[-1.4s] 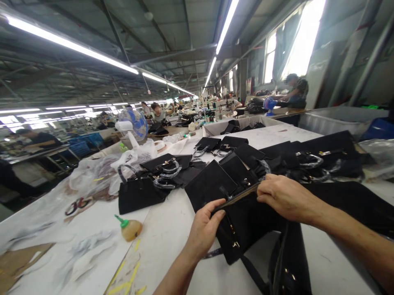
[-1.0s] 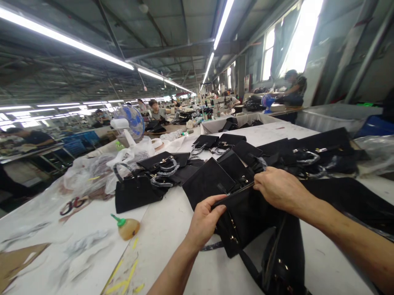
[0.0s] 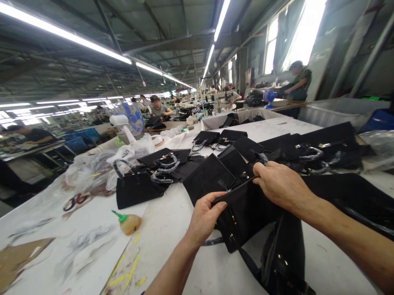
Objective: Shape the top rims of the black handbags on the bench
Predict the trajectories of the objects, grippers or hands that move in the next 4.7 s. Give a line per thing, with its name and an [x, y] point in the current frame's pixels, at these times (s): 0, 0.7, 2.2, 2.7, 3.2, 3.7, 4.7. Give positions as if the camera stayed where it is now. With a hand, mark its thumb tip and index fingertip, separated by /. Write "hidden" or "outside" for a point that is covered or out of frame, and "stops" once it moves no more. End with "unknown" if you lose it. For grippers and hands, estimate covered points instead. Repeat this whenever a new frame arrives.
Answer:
black handbag with plastic-wrapped handles: [263, 231] [265, 229] [275, 226] [274, 224] [281, 216] [291, 203] [295, 213]
left hand: [227, 203]/[228, 195] [237, 198]/[234, 200] [268, 184]/[272, 183] [276, 178]/[270, 185] [242, 169]/[240, 174] [268, 168]/[278, 160] [284, 176]/[276, 169]
right hand: [257, 178]/[258, 177] [258, 180]/[260, 186] [287, 174]/[277, 171] [285, 174]/[276, 171] [343, 224]/[340, 198] [325, 202]/[321, 194] [330, 197]/[324, 194]

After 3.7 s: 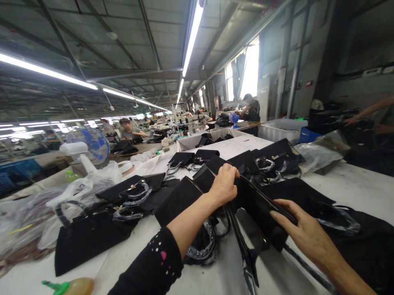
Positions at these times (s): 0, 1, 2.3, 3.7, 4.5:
black handbag with plastic-wrapped handles: [254, 217] [258, 226] [258, 219] [270, 235] [265, 230]
left hand: [233, 187]/[239, 178] [247, 191]/[240, 186] [244, 180]/[240, 182] [233, 195]/[233, 186] [234, 191]/[234, 189]
right hand: [275, 211]/[274, 204] [278, 206]/[276, 203] [281, 190]/[284, 195] [261, 192]/[269, 197] [243, 186]/[243, 186]

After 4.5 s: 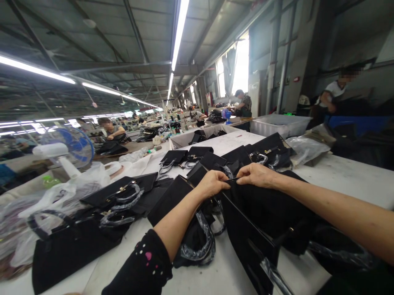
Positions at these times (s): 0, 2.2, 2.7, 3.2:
black handbag with plastic-wrapped handles: [262, 225] [272, 218] [214, 162] [188, 158]
left hand: [230, 188]/[230, 186] [257, 289]/[242, 227] [187, 174]/[187, 172] [218, 200]/[212, 193]

